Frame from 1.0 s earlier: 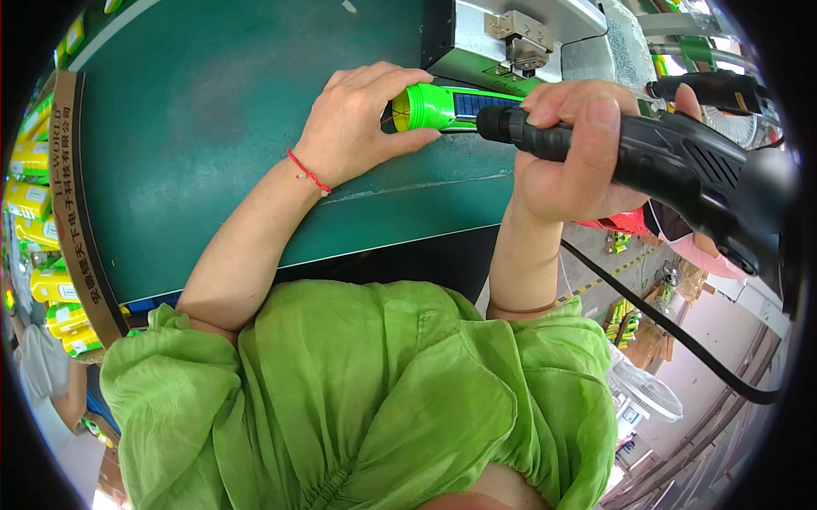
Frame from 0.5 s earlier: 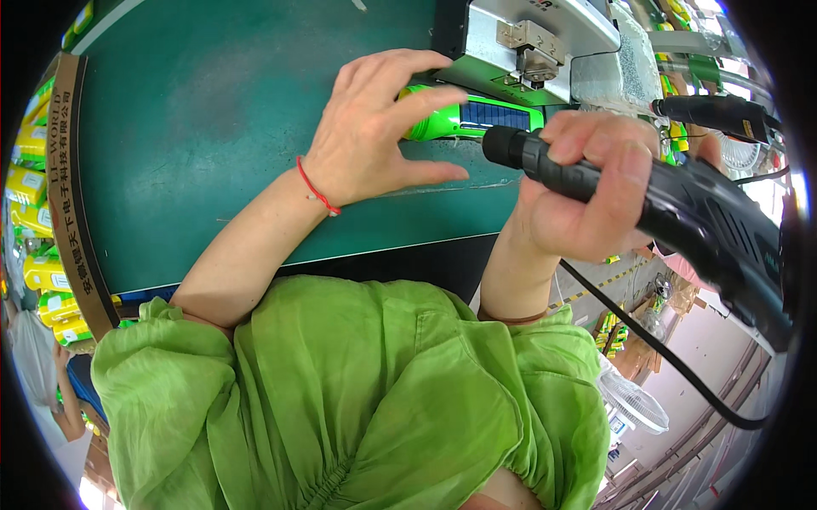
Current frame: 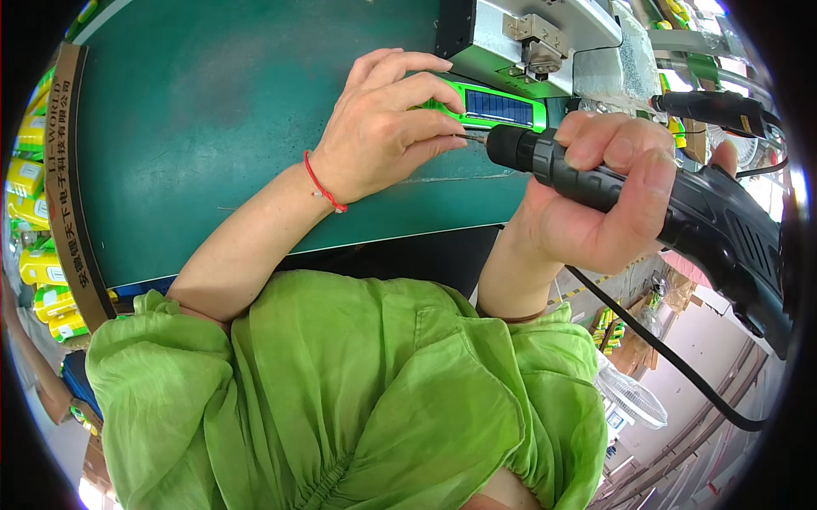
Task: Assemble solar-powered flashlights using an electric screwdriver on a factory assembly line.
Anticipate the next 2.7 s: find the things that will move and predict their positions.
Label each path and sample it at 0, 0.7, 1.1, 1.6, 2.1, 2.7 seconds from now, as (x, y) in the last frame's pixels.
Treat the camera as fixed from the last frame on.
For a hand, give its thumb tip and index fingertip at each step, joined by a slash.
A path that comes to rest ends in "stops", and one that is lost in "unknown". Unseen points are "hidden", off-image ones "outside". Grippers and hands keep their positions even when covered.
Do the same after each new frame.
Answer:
black electric screwdriver: (664, 204) (647, 173) (638, 162) (618, 179) (596, 163) (674, 93)
green solar flashlight: (483, 107) (473, 107) (472, 104) (471, 115) (463, 112) (445, 112)
left hand: (444, 142)/(449, 132) (432, 138)/(451, 79) (430, 132)/(449, 82) (434, 149)/(452, 97) (430, 143)/(455, 90) (400, 125)/(404, 75)
right hand: (662, 171)/(718, 133) (616, 118)/(682, 115) (594, 106)/(662, 97) (533, 132)/(632, 110) (513, 103)/(599, 91) (607, 64)/(655, 48)

